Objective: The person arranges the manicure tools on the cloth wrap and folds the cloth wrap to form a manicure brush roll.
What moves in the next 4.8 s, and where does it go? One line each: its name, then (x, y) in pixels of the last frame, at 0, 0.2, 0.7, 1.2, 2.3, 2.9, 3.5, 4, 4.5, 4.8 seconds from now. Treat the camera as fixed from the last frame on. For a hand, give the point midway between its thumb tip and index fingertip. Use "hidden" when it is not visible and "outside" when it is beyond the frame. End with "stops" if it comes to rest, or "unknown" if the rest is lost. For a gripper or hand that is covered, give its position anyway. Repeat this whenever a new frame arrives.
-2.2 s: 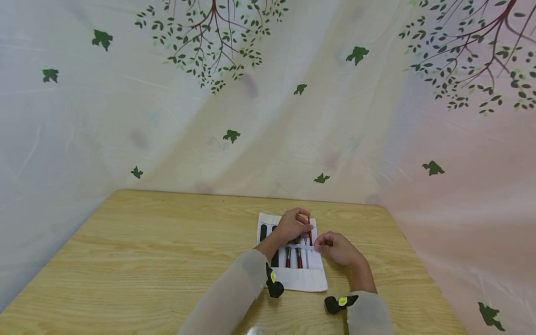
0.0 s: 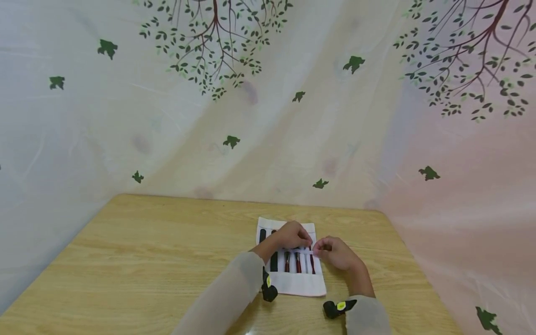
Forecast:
white cloth brush wrap: (290, 259) (290, 258) (290, 259) (287, 258) (262, 260) (257, 259) stops
thin red brush: (312, 261) (312, 260) (311, 260) (311, 260) (276, 237) (274, 240) (268, 237) (265, 236) stops
left hand: (312, 243) (312, 241) (296, 230) (280, 236) (248, 257) (244, 262) (244, 264) (245, 278) (249, 283) (248, 282)
right hand: (316, 251) (316, 251) (316, 251) (314, 249) (274, 254) (261, 271) (261, 276) (271, 278) unknown

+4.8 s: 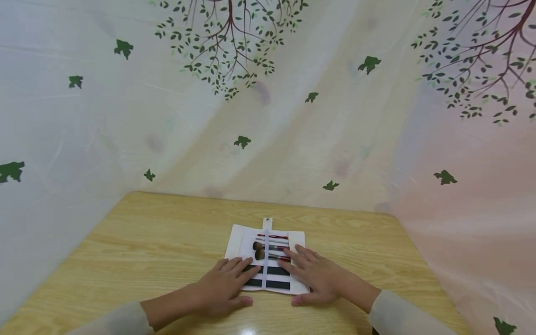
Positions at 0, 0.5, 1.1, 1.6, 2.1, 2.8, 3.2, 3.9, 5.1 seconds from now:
white cloth brush wrap: (265, 259) (265, 258) (266, 249) (266, 248) (267, 248) (268, 248) (268, 247) (268, 240) (268, 241)
left hand: (258, 283) (243, 277) (238, 262) (237, 241) (237, 239) (248, 250) (249, 258) (248, 230) (248, 230)
right hand: (285, 279) (288, 281) (297, 262) (298, 247) (297, 246) (291, 248) (290, 259) (292, 236) (293, 236)

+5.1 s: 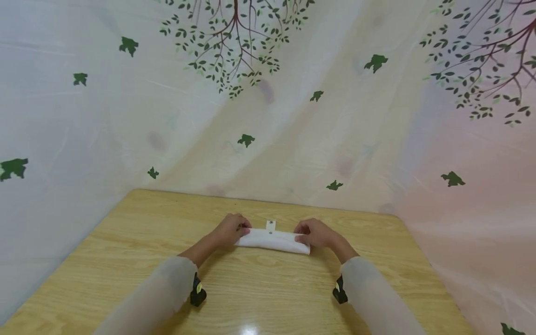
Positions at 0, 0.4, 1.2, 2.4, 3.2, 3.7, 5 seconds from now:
left hand: (250, 229) (260, 232) stops
right hand: (296, 236) (295, 237) (273, 224) (272, 232) stops

